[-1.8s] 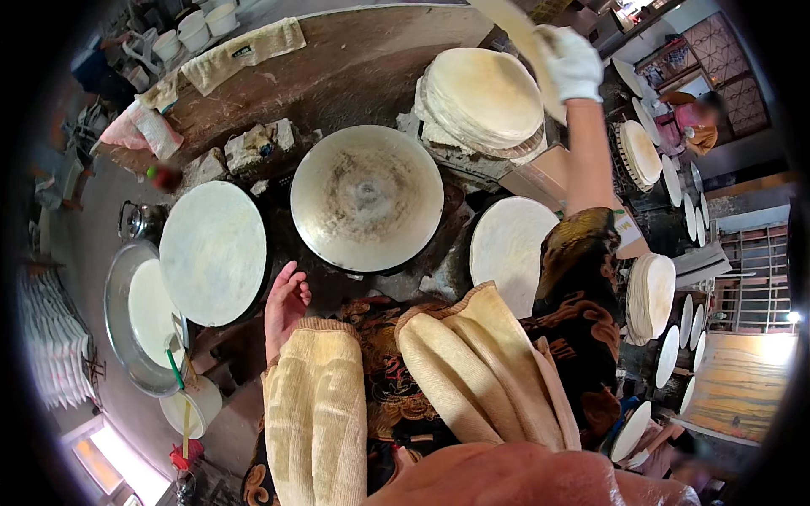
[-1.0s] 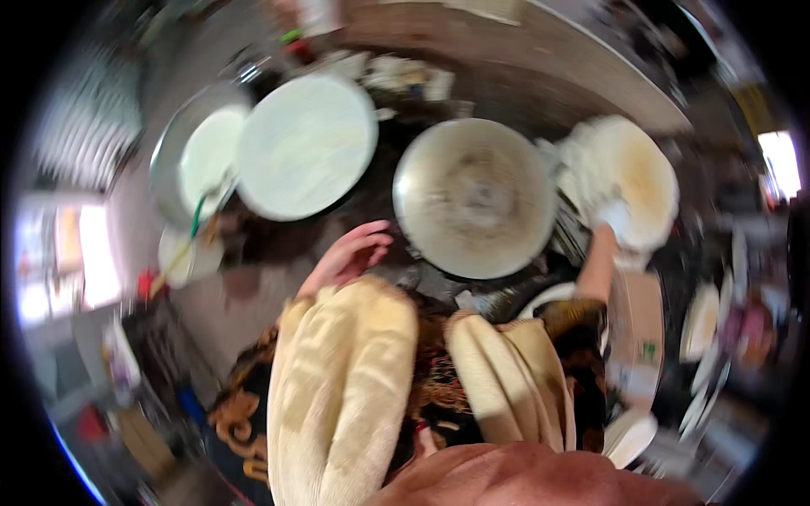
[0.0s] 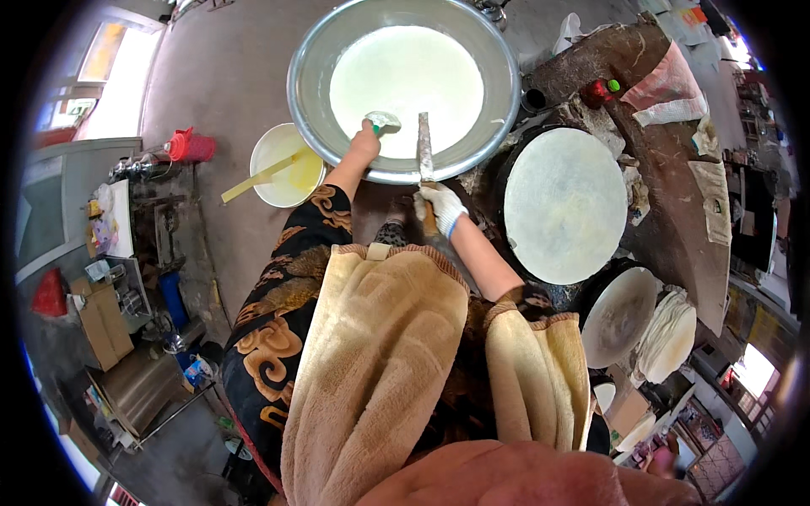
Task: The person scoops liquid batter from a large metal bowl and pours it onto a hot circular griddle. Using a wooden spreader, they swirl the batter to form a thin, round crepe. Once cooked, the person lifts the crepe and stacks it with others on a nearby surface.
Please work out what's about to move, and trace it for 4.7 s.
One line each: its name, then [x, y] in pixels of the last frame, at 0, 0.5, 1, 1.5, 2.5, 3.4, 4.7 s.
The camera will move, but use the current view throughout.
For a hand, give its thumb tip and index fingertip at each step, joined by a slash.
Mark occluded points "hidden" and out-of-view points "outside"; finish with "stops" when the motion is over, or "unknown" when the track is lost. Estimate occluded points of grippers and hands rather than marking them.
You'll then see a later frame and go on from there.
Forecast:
metal ladle with green handle: [377, 125] [347, 124] [361, 125] [406, 109] [430, 74] [628, 392] [660, 319]
long flat wooden spreader: [425, 167] [424, 131] [415, 145] [435, 144] [528, 181] [606, 389] [637, 343]
left hand: [377, 140]/[368, 121] [349, 140]/[347, 139] [382, 124]/[383, 126] [416, 117]/[413, 119] [418, 58]/[412, 68] [613, 345]/[608, 345] [629, 269]/[645, 277]
right hand: [419, 191]/[419, 187] [457, 163]/[463, 165] [440, 175]/[439, 183] [446, 178]/[440, 180] [545, 227]/[533, 226] [567, 386]/[562, 374] [593, 341]/[589, 332]

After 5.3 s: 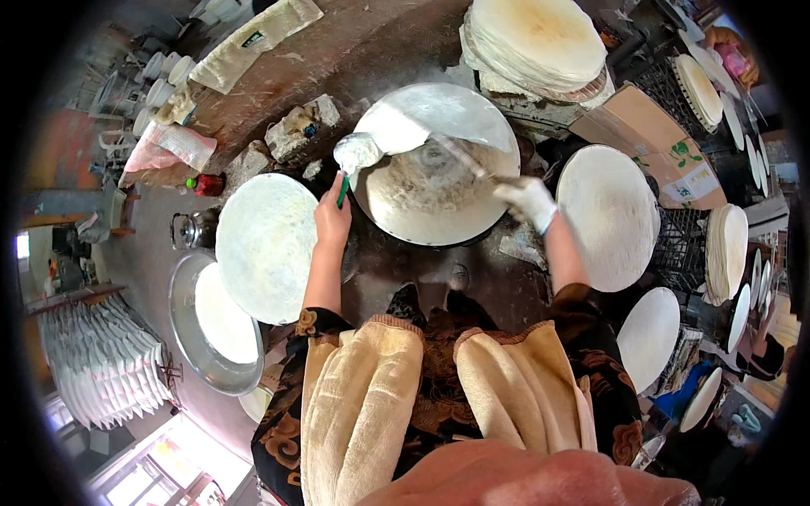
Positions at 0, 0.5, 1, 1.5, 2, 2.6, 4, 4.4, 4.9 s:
metal ladle with green handle: [349, 171] [353, 204] [371, 250] [345, 249] [268, 285] [260, 275] [315, 271] [325, 266] [346, 264]
long flat wooden spreader: [462, 157] [469, 143] [456, 125] [411, 140] [415, 164] [450, 211] [482, 217] [462, 201] [508, 171]
left hand: [345, 196]/[341, 171] [357, 230]/[344, 209] [375, 275]/[363, 256] [359, 272]/[345, 251] [270, 299]/[272, 274] [258, 285]/[264, 267] [304, 289]/[315, 271] [323, 278]/[335, 270] [346, 273]/[357, 252]
right hand: [494, 187]/[491, 182] [493, 159]/[492, 157] [481, 135]/[477, 136] [477, 134]/[477, 138] [482, 141]/[480, 136] [491, 267]/[489, 258] [492, 260]/[499, 256] [507, 253]/[513, 247] [532, 227]/[540, 221]

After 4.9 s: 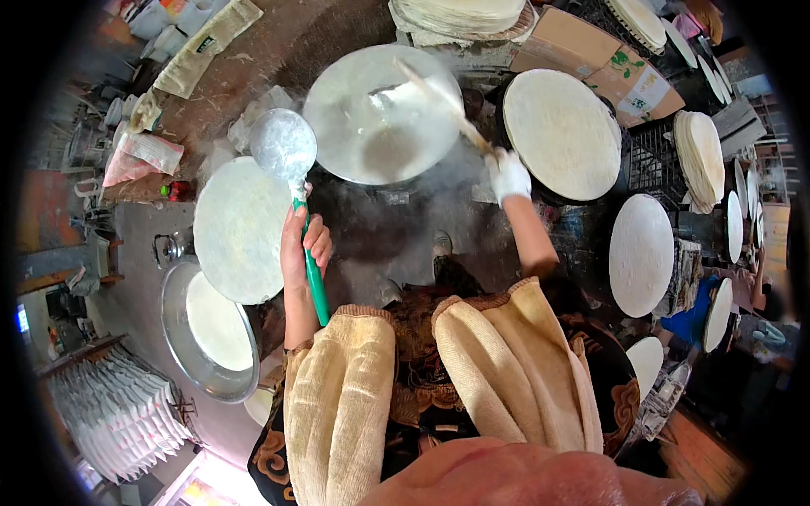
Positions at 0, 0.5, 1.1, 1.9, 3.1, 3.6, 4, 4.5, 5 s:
metal ladle with green handle: [299, 200] [336, 204] [337, 148] [365, 126] [425, 216] [399, 214] [356, 209] [371, 234] [380, 234]
long flat wooden spreader: [449, 110] [434, 118] [439, 84] [400, 133] [399, 226] [375, 216] [340, 224] [359, 242] [370, 242]
left hand: [299, 207]/[307, 187] [335, 206]/[345, 198] [340, 146]/[341, 153] [369, 123]/[373, 126] [417, 234]/[418, 243] [410, 219]/[402, 236] [367, 215]/[364, 250] [383, 234]/[377, 252] [389, 235]/[384, 258]
right hand: [486, 156]/[493, 151] [435, 145]/[431, 147] [449, 123]/[447, 120] [413, 162]/[412, 158] [490, 219]/[482, 221] [522, 192]/[537, 186] [535, 185]/[553, 176] [515, 164]/[531, 143] [553, 140]/[557, 133]

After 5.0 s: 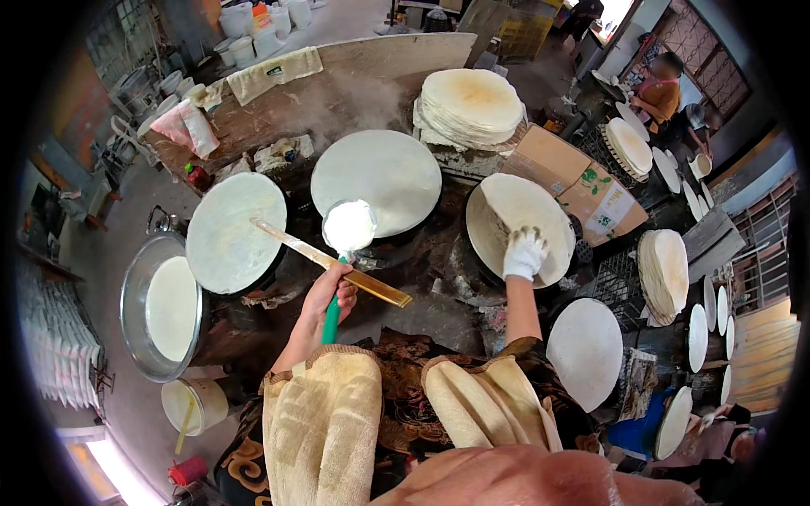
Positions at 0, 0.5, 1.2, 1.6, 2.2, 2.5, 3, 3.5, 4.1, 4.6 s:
thin round crepe: [528, 225] [541, 176] [474, 83] [470, 102] stops
metal ladle with green handle: [343, 259] [331, 250] [305, 211] [336, 188] [336, 191] [366, 197] [294, 240] [206, 330] [194, 349] [145, 311]
long flat wooden spreader: [333, 263] [319, 254] [296, 218] [327, 194] [322, 192] [352, 171] [421, 206] [223, 303] [188, 329] [166, 312]
left hand: [349, 263]/[339, 280] [335, 256]/[327, 267] [307, 217]/[304, 224] [336, 194]/[339, 194] [338, 198]/[331, 209] [370, 201]/[370, 209] [293, 239]/[299, 242] [208, 325]/[209, 329] [194, 349]/[200, 352] [147, 308]/[149, 310]
right hand: [513, 238]/[518, 233] [571, 148]/[578, 148] [513, 103]/[510, 109] [506, 121]/[511, 131] [439, 159]/[438, 163] [373, 220]/[374, 209] [430, 252]/[423, 259] [255, 308]/[260, 305] [198, 321]/[209, 325] [180, 320]/[186, 319]

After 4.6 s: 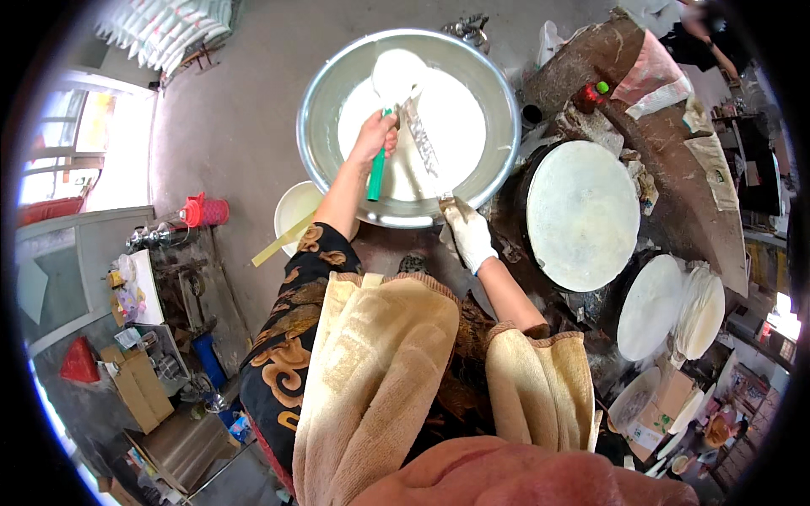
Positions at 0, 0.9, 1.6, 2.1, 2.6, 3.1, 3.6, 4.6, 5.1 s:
metal ladle with green handle: [387, 114] [373, 107] [376, 137] [549, 187] [640, 371] [623, 416] [624, 418] [640, 401] [650, 384]
long flat wooden spreader: [430, 164] [470, 152] [478, 163] [586, 250] [599, 403] [599, 433] [592, 441] [611, 429] [630, 413]
left hand: [395, 117]/[394, 120] [383, 99]/[380, 106] [371, 130]/[366, 140] [543, 186]/[546, 191] [640, 370]/[635, 374] [624, 416]/[622, 416] [622, 422]/[619, 422] [640, 390]/[642, 404] [646, 375]/[652, 385]
right hand: [451, 209]/[446, 201] [507, 196]/[496, 194] [521, 206]/[507, 208] [595, 319]/[578, 319] [556, 443]/[571, 441] [576, 441]/[579, 428] [574, 440]/[570, 435] [601, 424]/[595, 421] [616, 417]/[611, 411]

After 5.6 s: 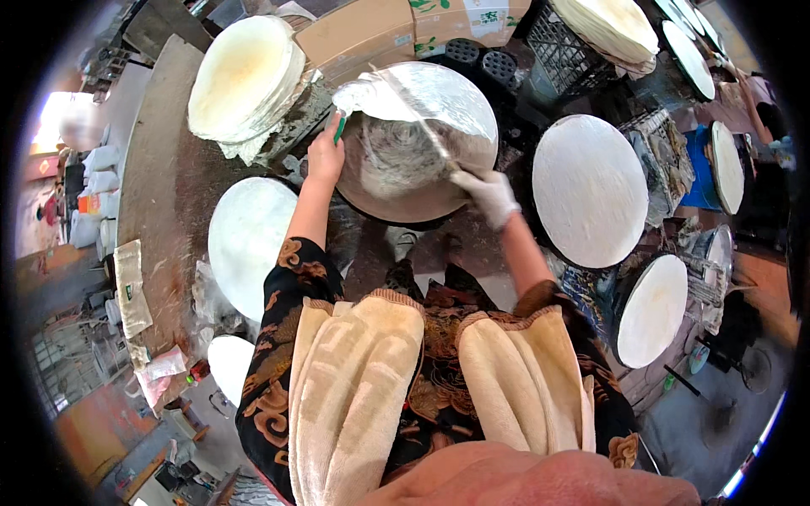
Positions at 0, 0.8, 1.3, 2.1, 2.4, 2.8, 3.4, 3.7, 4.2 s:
metal ladle with green handle: [343, 115] [324, 178] [334, 217] [348, 233] [259, 242] [258, 276] [235, 271] [235, 276] [241, 297]
long flat wooden spreader: [424, 126] [414, 122] [410, 127] [396, 152] [397, 133] [392, 139] [453, 174] [375, 187] [424, 176]
left hand: [339, 138]/[337, 112] [331, 202]/[317, 180] [343, 242]/[327, 225] [356, 256]/[334, 236] [275, 247]/[272, 242] [261, 279]/[262, 266] [235, 280]/[242, 272] [233, 284]/[240, 266] [241, 304]/[254, 309]
right hand: [460, 175]/[460, 168] [468, 140]/[466, 139] [474, 120]/[466, 121] [458, 124]/[467, 126] [465, 112]/[461, 113] [460, 109]/[455, 110] [510, 235]/[504, 224] [404, 244]/[414, 237] [430, 224]/[441, 220]

